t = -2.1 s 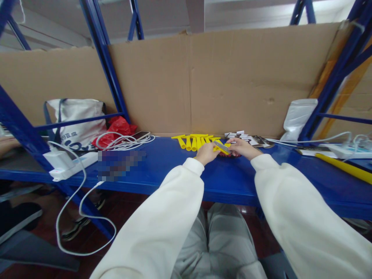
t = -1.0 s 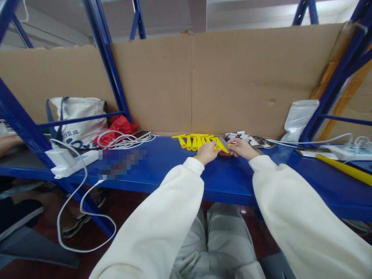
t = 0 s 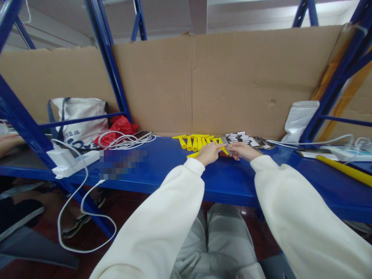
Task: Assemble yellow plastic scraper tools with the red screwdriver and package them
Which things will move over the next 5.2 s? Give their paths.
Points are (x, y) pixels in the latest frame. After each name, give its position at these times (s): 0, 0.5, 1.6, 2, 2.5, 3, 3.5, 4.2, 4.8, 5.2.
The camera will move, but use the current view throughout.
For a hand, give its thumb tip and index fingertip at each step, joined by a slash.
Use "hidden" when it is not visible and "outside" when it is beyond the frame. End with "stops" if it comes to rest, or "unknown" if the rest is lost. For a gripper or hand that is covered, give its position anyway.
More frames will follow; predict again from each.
metal scraper blade: (226, 144) (233, 151) (231, 146) (227, 143) (227, 144) (228, 144) stops
yellow plastic clamp plate: hidden hidden (240, 148) (240, 148) (240, 148) (240, 148) (239, 148) (244, 142) (242, 142) (242, 136)
right hand: (223, 148)/(229, 151) (225, 142)/(232, 146) (241, 139)/(244, 143) (239, 153)/(242, 155) (242, 151)/(243, 152) (242, 151)/(241, 150) (242, 150)/(241, 150) (248, 138)/(246, 140) (243, 138)/(243, 138) (240, 135)/(242, 135)

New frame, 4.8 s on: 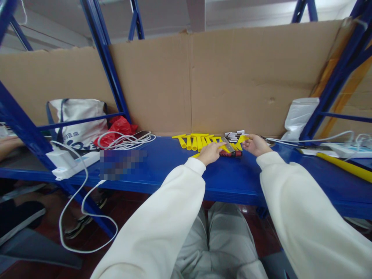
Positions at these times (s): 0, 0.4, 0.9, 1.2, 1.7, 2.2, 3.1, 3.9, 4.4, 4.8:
yellow plastic clamp plate: (242, 140) (242, 134) (242, 135) (238, 136) (228, 146) (229, 147) (228, 145) (228, 148) stops
right hand: (243, 137)/(243, 136) (240, 133)/(242, 133) (241, 137)/(241, 134) (234, 133)/(241, 136) (223, 142)/(232, 145) (223, 143)/(232, 146) (251, 144)/(249, 141) (249, 150)/(243, 150) (243, 150)/(244, 152) (244, 147)/(244, 149)

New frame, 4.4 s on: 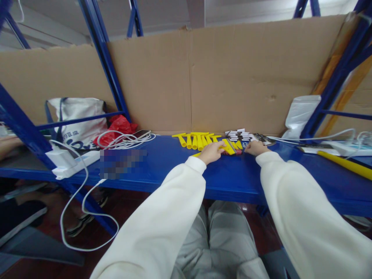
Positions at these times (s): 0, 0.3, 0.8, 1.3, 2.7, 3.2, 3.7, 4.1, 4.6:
yellow plastic scraper handle: (212, 150) (212, 150) (214, 152) (213, 151) (212, 150) (212, 150) (212, 150) (210, 144) (208, 136)
yellow plastic clamp plate: (228, 146) (229, 147) (232, 151) (232, 150) (230, 146) (229, 145) (228, 144) (223, 134) (213, 125)
left hand: (222, 150)/(226, 147) (223, 151)/(226, 148) (225, 151)/(229, 150) (224, 151)/(229, 149) (223, 149)/(227, 146) (222, 149)/(226, 141) (219, 148)/(224, 140) (217, 141)/(220, 131) (213, 129)/(214, 123)
right hand: (244, 149)/(244, 150) (244, 146)/(244, 147) (229, 143)/(230, 144) (228, 142)/(229, 141) (226, 141)/(229, 141) (222, 143)/(228, 146) (227, 136)/(230, 143) (252, 145)/(251, 146) (254, 148)/(252, 149)

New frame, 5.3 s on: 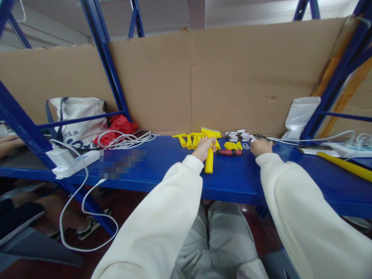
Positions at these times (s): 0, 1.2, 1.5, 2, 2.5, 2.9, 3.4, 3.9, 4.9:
red and black screwdriver: (229, 153) (229, 153) (229, 153) (229, 153) (229, 153) (229, 153) (229, 153) (226, 150) (247, 131)
left hand: (215, 139)/(212, 138) (221, 148)/(220, 146) (223, 148)/(222, 146) (223, 149)/(223, 147) (224, 147)/(223, 145) (224, 145)/(222, 142) (219, 143)/(217, 141) (215, 144)/(212, 141) (217, 145)/(214, 143)
right hand: (253, 146)/(251, 145) (229, 141)/(232, 140) (225, 144)/(230, 143) (224, 145)/(228, 143) (226, 142)/(228, 141) (224, 139)/(226, 138) (226, 146)/(230, 146) (227, 154)/(235, 153) (260, 116)/(263, 125)

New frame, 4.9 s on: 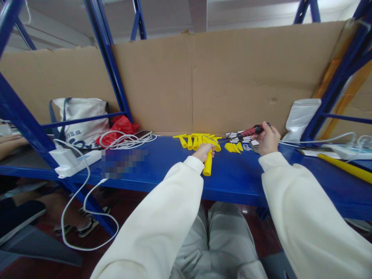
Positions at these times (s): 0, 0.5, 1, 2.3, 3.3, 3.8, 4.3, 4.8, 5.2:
right hand: (261, 118)/(263, 126) (262, 119)/(263, 127) (262, 118)/(262, 126) (260, 119)/(260, 123) (261, 117)/(263, 127) (256, 119)/(257, 127) (252, 121)/(256, 124) (251, 124)/(254, 121) (251, 124)/(255, 121)

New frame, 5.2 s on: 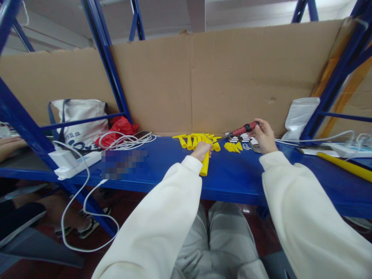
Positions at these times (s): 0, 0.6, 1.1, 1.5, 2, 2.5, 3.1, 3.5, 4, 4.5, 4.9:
right hand: (249, 124)/(254, 121) (248, 124)/(256, 124) (250, 121)/(254, 129) (253, 119)/(256, 128) (252, 121)/(256, 126) (253, 122)/(255, 126) (256, 123)/(253, 123) (257, 122)/(254, 122) (253, 122)/(254, 124) (254, 122)/(254, 129) (253, 122)/(256, 128)

